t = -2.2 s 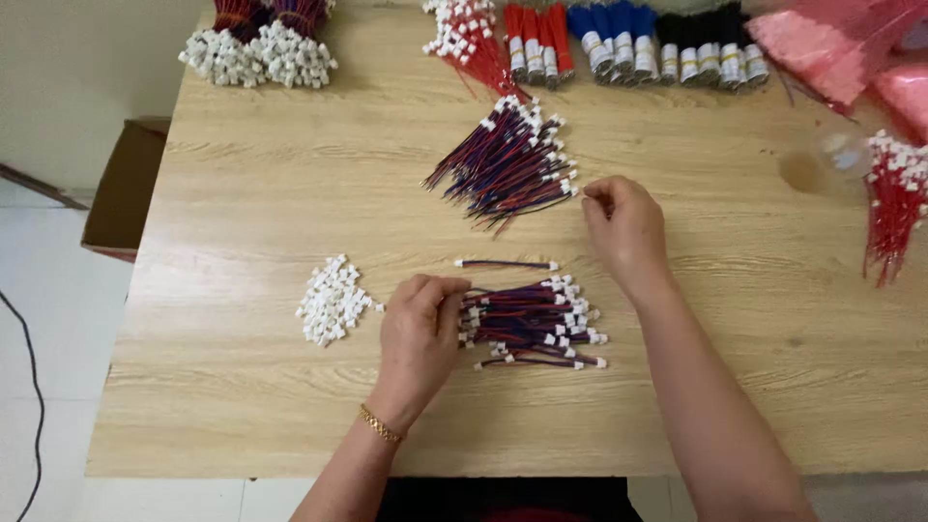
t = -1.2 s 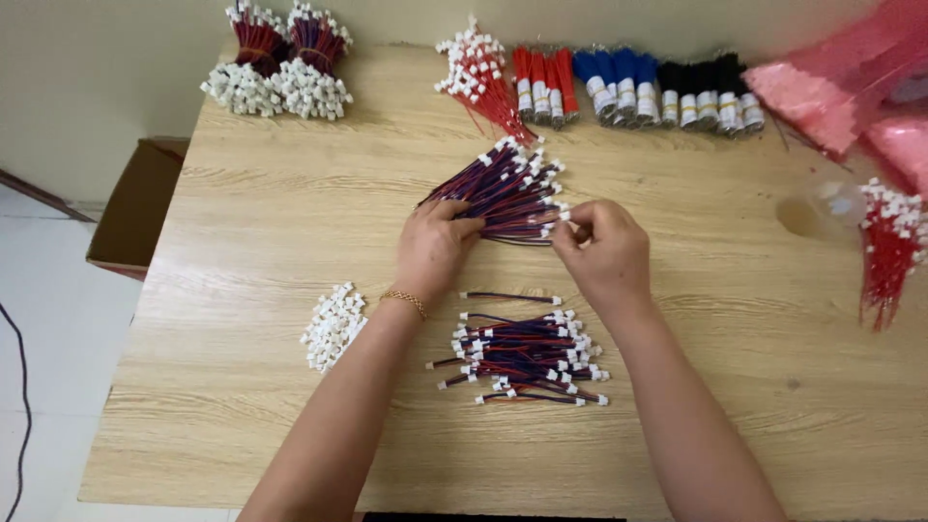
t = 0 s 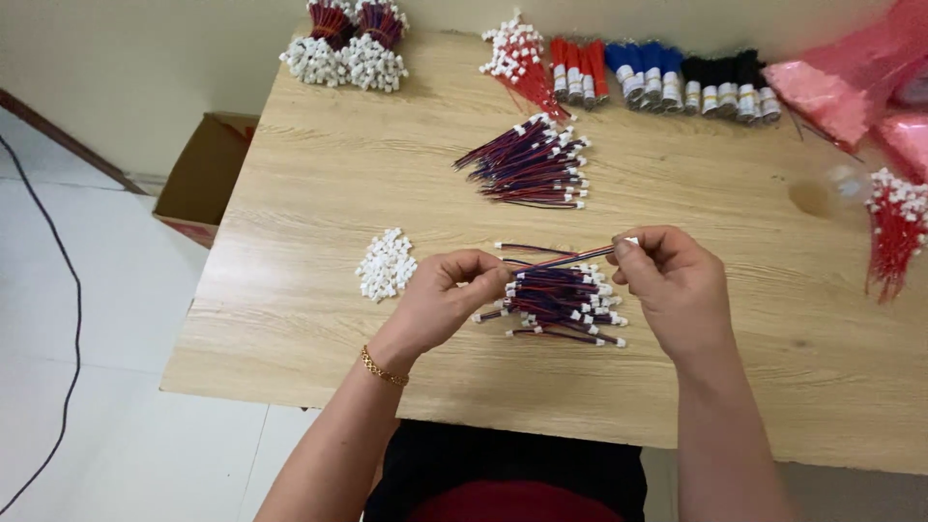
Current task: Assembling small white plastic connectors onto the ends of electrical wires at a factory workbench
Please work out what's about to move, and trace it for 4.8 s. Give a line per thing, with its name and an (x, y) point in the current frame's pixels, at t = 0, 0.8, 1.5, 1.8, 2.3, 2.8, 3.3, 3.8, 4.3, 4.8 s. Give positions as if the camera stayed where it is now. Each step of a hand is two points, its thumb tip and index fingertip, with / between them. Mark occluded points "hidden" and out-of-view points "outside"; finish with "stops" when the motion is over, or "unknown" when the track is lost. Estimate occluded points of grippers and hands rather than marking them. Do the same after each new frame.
red and blue wire lead with white plug: (568, 260) (547, 276) (519, 284) (516, 281) (519, 272) (529, 262) (521, 270) (526, 275) (534, 289) (542, 287)
left hand: (503, 276)/(510, 277) (515, 277)/(522, 273) (490, 281)/(497, 281) (492, 277)/(497, 275) (488, 269)/(495, 272) (498, 258)/(503, 262) (498, 270)/(506, 270) (507, 275)/(508, 274) (465, 281)/(462, 260) (445, 268)/(447, 262)
right hand: (622, 250)/(624, 245) (543, 286)/(538, 280) (513, 289)/(509, 288) (512, 292)/(510, 290) (512, 276)/(507, 277) (528, 262)/(520, 252) (518, 269)/(520, 272) (524, 279)/(523, 276) (517, 293)/(514, 294) (520, 287)/(518, 289)

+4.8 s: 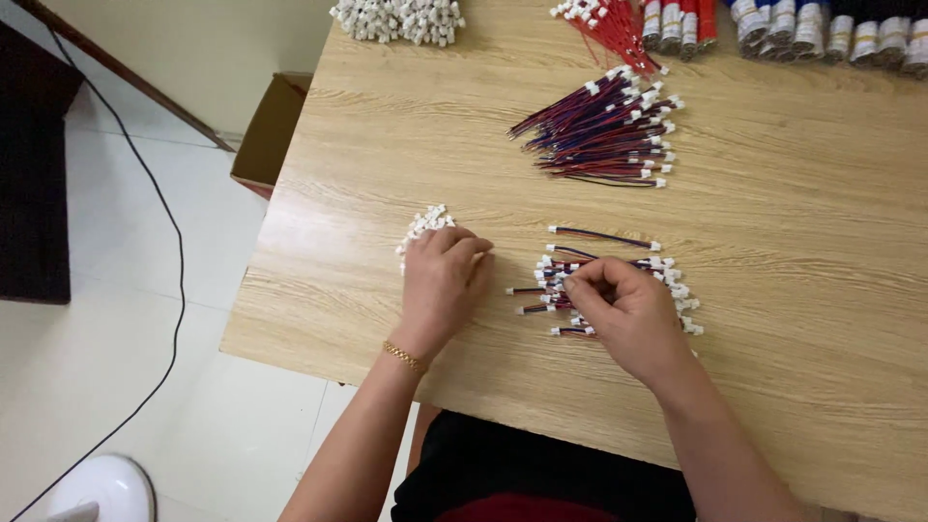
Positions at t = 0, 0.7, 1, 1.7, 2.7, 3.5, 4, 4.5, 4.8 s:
red and blue wire lead with white plug: (594, 290) (596, 300) (593, 300) (591, 302) (587, 293) (596, 297) (594, 296) (586, 288) (599, 257)
small white plastic connector: hidden (552, 288) (555, 293) (553, 294) (557, 289) (561, 282) (559, 282) (561, 281) (551, 250)
left hand: (487, 256)/(489, 249) (563, 297)/(556, 277) (565, 303)/(557, 281) (560, 301)/(555, 281) (555, 294)/(555, 281) (558, 287)/(560, 274) (559, 288)/(561, 274) (562, 287)/(563, 275) (542, 270)/(546, 255)
right hand: (569, 286)/(566, 289) (582, 300)/(579, 303) (580, 303)/(578, 306) (575, 306)/(577, 309) (579, 289)/(572, 293) (584, 291)/(593, 292) (587, 283)/(595, 293) (578, 281)/(584, 286) (661, 205)/(666, 191)

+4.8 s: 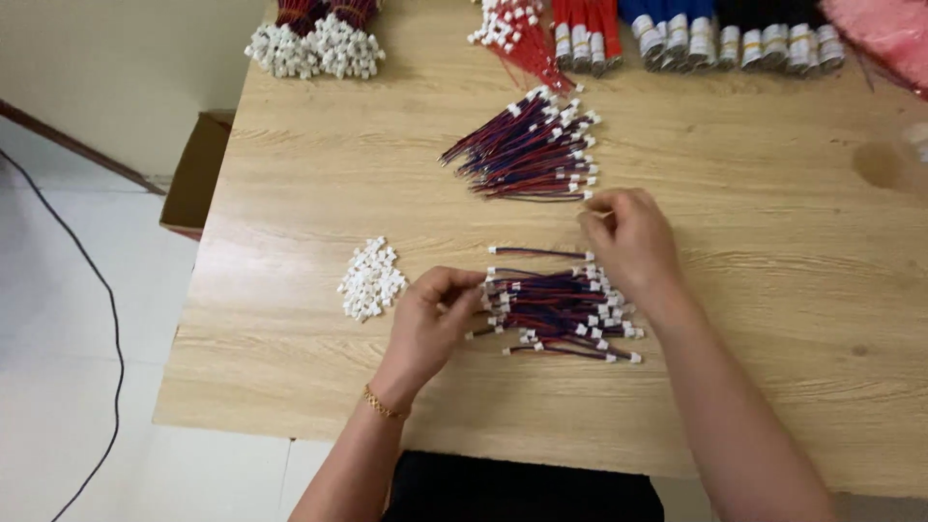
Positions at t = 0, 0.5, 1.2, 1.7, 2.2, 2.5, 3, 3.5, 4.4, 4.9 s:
red and blue wire lead with white plug: (542, 199) (552, 198) (541, 275) (549, 283) (545, 285) (536, 286) (528, 286) (512, 310) (538, 309) (540, 318)
left hand: (483, 293)/(486, 278) (485, 272)/(483, 244) (546, 289)/(560, 277) (498, 291)/(504, 289) (500, 280)/(510, 266) (500, 284)/(506, 280) (501, 284)/(508, 284) (500, 300)/(502, 298) (411, 282)/(408, 284) (490, 309)/(486, 290)
right hand: (589, 217)/(592, 203) (587, 210)/(598, 198) (579, 270)/(580, 263) (587, 261)/(590, 244) (543, 296)/(539, 287) (548, 294)/(542, 292) (536, 280)/(531, 286) (530, 305)/(525, 294) (521, 308)/(523, 304) (522, 316)/(525, 313)

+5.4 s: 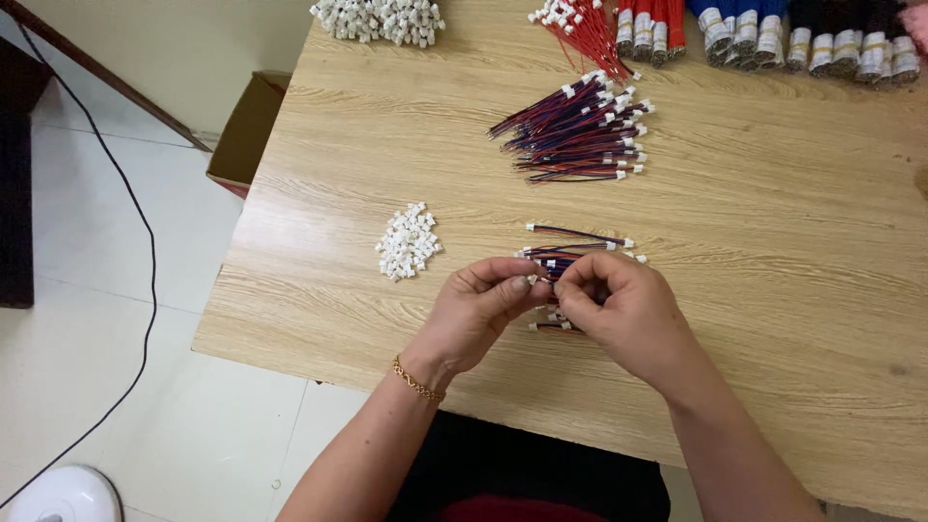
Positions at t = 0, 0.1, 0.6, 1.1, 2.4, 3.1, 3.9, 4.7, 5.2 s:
red and blue wire lead with white plug: (576, 289) (576, 290) (571, 291) (570, 293) (563, 268) (561, 273) (573, 244) stops
red and blue wire lead with white plug: (576, 178) (576, 178) (576, 178) (576, 178) (576, 178) (576, 178) (571, 164) (581, 235) (578, 246)
small white plastic connector: (532, 278) (531, 279) (533, 282) (538, 285) (534, 261) (534, 265) (533, 223) hidden hidden
left hand: (526, 283)/(530, 268) (525, 283)/(529, 267) (526, 284)/(528, 269) (537, 288)/(538, 272) (527, 262)/(531, 251) (533, 269)/(532, 256) (531, 230)/(537, 201) (561, 241)/(570, 239) (531, 255)/(539, 252)
right hand: (558, 298)/(564, 298) (557, 295)/(563, 298) (552, 300)/(556, 300) (554, 295)/(558, 297) (554, 268)/(555, 269) (544, 266)/(547, 270) (607, 177)/(623, 170) (616, 235)/(623, 215) (590, 247)/(597, 230)

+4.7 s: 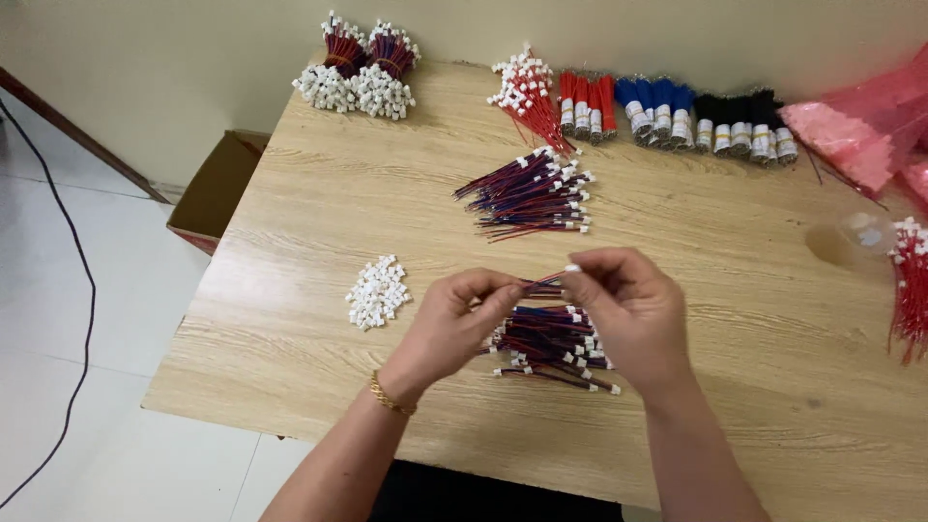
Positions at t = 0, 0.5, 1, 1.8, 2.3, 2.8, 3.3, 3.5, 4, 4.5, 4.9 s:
red and blue wire lead with white plug: (536, 283) (534, 293) (538, 302) (517, 328) (537, 326) (542, 327) (544, 329) (544, 329) (537, 329) stops
left hand: (519, 289)/(528, 287) (494, 302)/(501, 299) (483, 293)/(492, 282) (500, 329)/(502, 334) (397, 278)/(396, 266) (400, 271)/(410, 262) (434, 282)/(432, 278) (437, 281)/(437, 272) (495, 326)/(500, 311) (498, 322)/(504, 309) (502, 324)/(508, 309)
right hand: (566, 283)/(571, 266) (544, 294)/(549, 279) (537, 308)/(532, 305) (520, 339)/(516, 329) (519, 334)/(518, 329) (524, 332)/(522, 328) stops

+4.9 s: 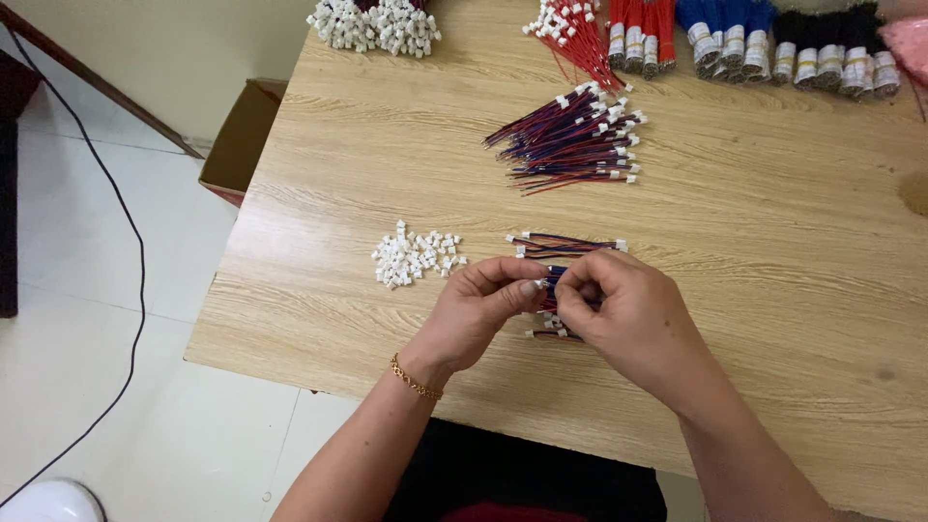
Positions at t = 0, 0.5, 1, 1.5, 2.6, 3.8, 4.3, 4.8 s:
red and blue wire lead with white plug: (574, 290) (567, 294) (560, 284) (565, 292) (561, 280) (583, 255) hidden hidden
red and blue wire lead with white plug: (577, 181) (577, 181) (577, 181) (577, 181) (577, 181) (626, 171) (600, 255) (607, 268)
left hand: (536, 286)/(542, 270) (538, 286)/(546, 274) (534, 278)/(540, 268) (527, 272)/(536, 261) (537, 276)/(541, 265) (545, 250)/(547, 209) (597, 265)/(609, 261) (545, 275)/(546, 294)
right hand: (560, 293)/(564, 294) (556, 291)/(563, 293) (548, 295)/(541, 286) (548, 295)/(545, 288) (548, 279)/(557, 279) (683, 176)/(691, 166) (631, 257)/(631, 240) (632, 267)/(637, 234)

